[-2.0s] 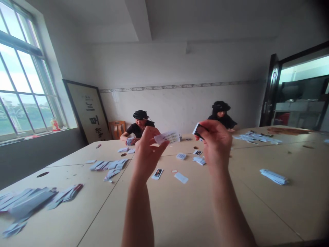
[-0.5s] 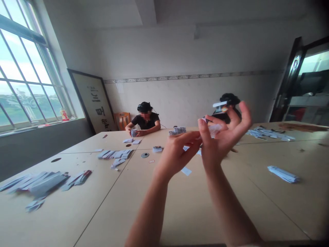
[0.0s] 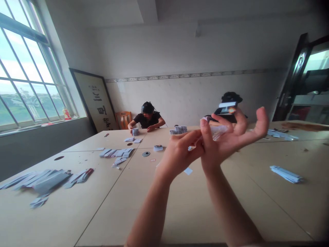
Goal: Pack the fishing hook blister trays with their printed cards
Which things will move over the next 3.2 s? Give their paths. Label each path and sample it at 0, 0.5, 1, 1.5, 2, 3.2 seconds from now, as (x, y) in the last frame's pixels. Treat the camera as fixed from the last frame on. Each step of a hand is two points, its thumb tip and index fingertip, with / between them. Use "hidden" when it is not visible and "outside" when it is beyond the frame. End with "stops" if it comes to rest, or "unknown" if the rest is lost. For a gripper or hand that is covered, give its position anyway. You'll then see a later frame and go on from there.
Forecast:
clear plastic fishing hook tray: (215, 132) (214, 134) (204, 140) (199, 141) (210, 145) (175, 132)
black printed card: (227, 108) (226, 110) (224, 107) (228, 106) (227, 104) (209, 121)
left hand: (199, 145)/(206, 141) (200, 143)/(207, 138) (199, 140)/(207, 134) (202, 141)/(208, 138) (211, 145)/(214, 140) (179, 132)/(174, 128)
right hand: (202, 125)/(257, 111) (203, 126)/(257, 113) (210, 123)/(259, 105) (213, 122)/(265, 105) (214, 126)/(256, 106) (212, 117)/(221, 113)

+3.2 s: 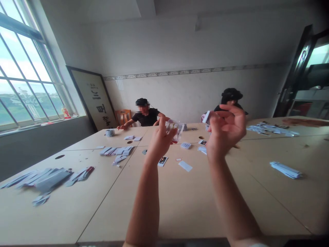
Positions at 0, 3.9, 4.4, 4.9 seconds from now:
clear plastic fishing hook tray: (174, 129) (133, 125) stops
black printed card: (208, 118) hidden outside (262, 149)
left hand: (177, 130)/(172, 125) (135, 124)/(128, 116) stops

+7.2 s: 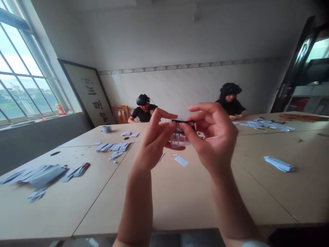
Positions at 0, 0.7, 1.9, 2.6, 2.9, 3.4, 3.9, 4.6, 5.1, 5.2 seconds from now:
clear plastic fishing hook tray: (179, 136) (180, 136) (181, 136) (181, 136) (181, 137) (182, 135) (180, 129) (181, 127) (177, 130) (176, 130)
left hand: (177, 124)/(175, 122) (177, 124)/(175, 122) (179, 123)/(177, 122) (179, 123)/(176, 122) (180, 124)/(176, 123) (180, 121)/(177, 122) (179, 124)/(180, 124) (177, 122)/(178, 121) (172, 120)/(172, 119) (172, 119)/(171, 119)
right hand: (185, 125)/(189, 113) (183, 124)/(190, 111) (184, 125)/(194, 110) (184, 123)/(193, 109) (185, 124)/(194, 110) (185, 123)/(193, 111) (182, 121)/(191, 113) (181, 119)/(187, 114) (184, 115)/(191, 117) (187, 113)/(191, 116)

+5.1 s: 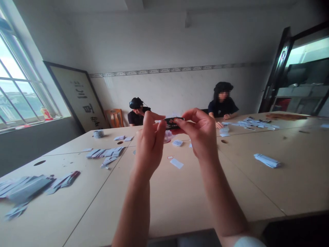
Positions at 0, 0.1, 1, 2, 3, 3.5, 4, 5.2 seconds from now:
clear plastic fishing hook tray: (169, 134) (169, 134) (178, 138) (175, 138) (147, 136) (161, 129) (157, 127) hidden
black printed card: (173, 123) (172, 122) (176, 125) (175, 124) (146, 124) (162, 121) (158, 122) hidden
left hand: (165, 124)/(164, 123) (164, 123)/(163, 123) (169, 124)/(166, 125) (166, 124)/(162, 124) (146, 132)/(137, 121) (157, 123)/(156, 118) (154, 120)/(153, 117) (123, 112)/(123, 107)
right hand: (176, 119)/(183, 121) (178, 117)/(182, 120) (184, 118)/(187, 119) (183, 119)/(194, 113) (156, 131)/(157, 118) (159, 138)/(162, 109) (155, 133)/(162, 117) (167, 147)/(163, 139)

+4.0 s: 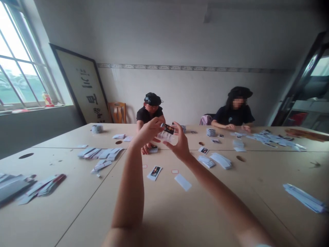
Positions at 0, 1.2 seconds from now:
left hand: (163, 126)/(162, 121) (124, 114)/(123, 107)
right hand: (163, 142)/(173, 123) (172, 155)/(168, 146)

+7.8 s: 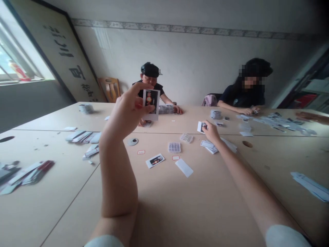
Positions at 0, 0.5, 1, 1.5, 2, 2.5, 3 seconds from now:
black printed card with white border: (151, 104) (132, 97) (142, 107) (167, 120) (177, 107) (178, 108) (180, 110)
black printed card with white border: (203, 127) (148, 150) (153, 150) stops
left hand: (150, 109)/(153, 92) (134, 105)/(132, 82) (139, 108)/(149, 93) (163, 117)/(174, 104) (172, 106)/(173, 106) (177, 111)/(183, 109) (179, 113)/(182, 116)
right hand: (200, 126)/(200, 123) (152, 149)/(149, 151) unknown

